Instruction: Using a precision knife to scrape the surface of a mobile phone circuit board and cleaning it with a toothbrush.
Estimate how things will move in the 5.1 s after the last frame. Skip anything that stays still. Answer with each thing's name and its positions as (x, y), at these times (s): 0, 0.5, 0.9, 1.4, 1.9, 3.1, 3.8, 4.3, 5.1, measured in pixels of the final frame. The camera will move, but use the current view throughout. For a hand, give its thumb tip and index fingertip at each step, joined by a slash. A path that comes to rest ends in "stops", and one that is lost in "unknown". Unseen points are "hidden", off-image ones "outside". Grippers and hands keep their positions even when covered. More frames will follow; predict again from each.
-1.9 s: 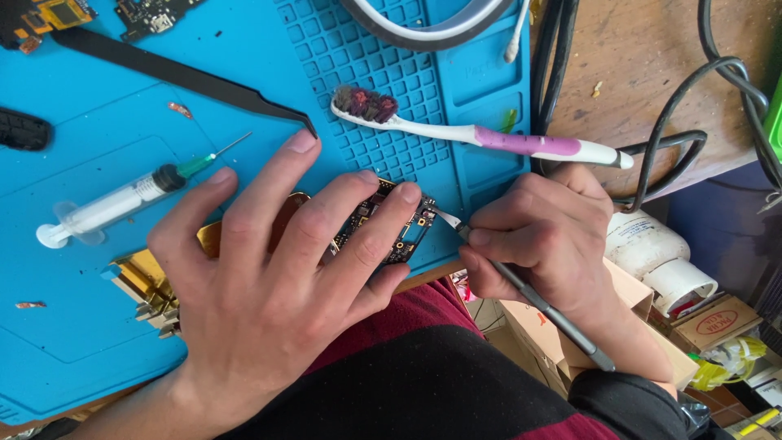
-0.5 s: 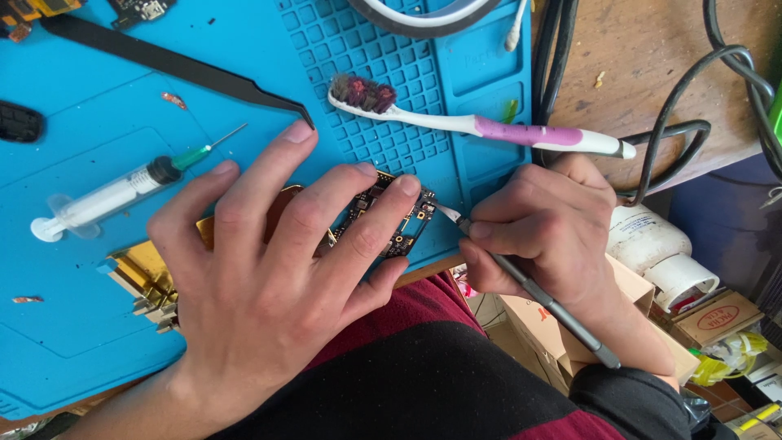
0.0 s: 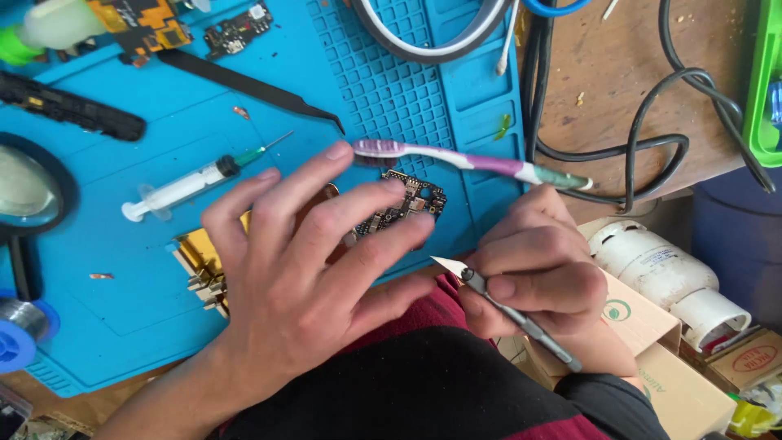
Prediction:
grey precision knife: (508, 312) (475, 352) (474, 363) (473, 373) (471, 374) (530, 283) (548, 269) (545, 281) (533, 280)
black phone circuit board: (400, 208) (402, 224) (402, 224) (402, 224) (402, 224) (408, 204) (402, 201) (405, 203) (418, 185)
left hand: (443, 278)/(429, 213) (421, 330)/(410, 309) (408, 338)/(410, 317) (408, 346)/(403, 327) (418, 336)/(403, 325) (406, 232)/(401, 214) (432, 242)/(411, 192) (415, 225)/(418, 203) (431, 225)/(437, 196)
right hand: (462, 290)/(516, 294) (436, 344)/(483, 345) (436, 358)/(476, 349) (429, 364)/(473, 358) (427, 369)/(473, 356) (481, 253)/(512, 253) (494, 278)/(516, 233) (488, 257)/(514, 244) (461, 241)/(496, 249)

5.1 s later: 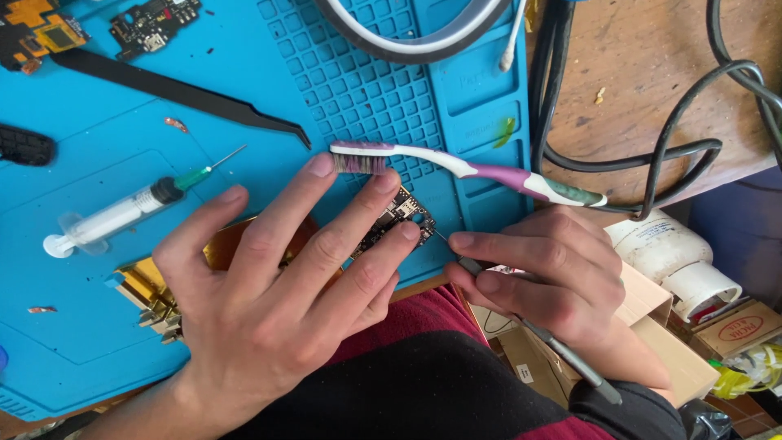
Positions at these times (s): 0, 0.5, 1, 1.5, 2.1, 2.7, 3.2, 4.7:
grey precision knife: (529, 320) (519, 315) (513, 312) stops
left hand: (409, 264)/(417, 224) (406, 252)/(414, 221) (404, 244)/(413, 219) stops

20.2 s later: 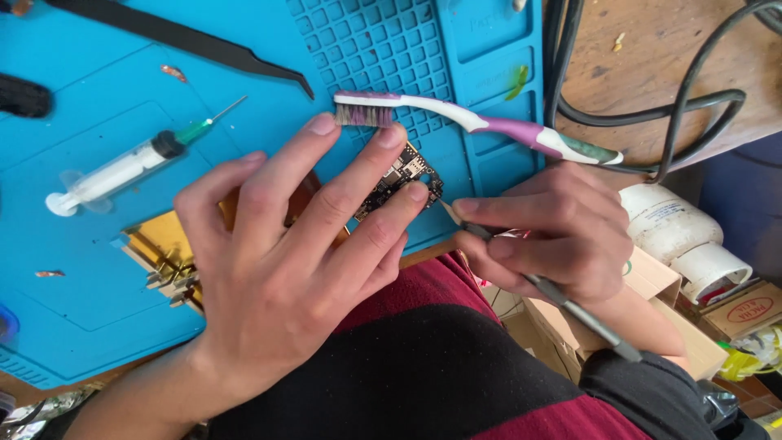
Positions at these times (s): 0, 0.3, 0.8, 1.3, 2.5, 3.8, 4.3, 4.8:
grey precision knife: (540, 282) (618, 302) (622, 379) (522, 303) outside stops
black phone circuit board: (398, 183) (395, 198) (383, 207) (284, 372) outside outside outside outside
syringe with green needle hub: (129, 166) (129, 166) (129, 166) (129, 166) (129, 166) (92, 210) outside outside
left hand: (412, 201)/(421, 185) (402, 231)/(412, 181) (392, 239)/(386, 189) (313, 371)/(214, 417) unknown
right hand: (460, 236)/(494, 249) (586, 286)/(600, 240) (632, 410)/(582, 246) (494, 242)/(501, 262) outside outside unknown

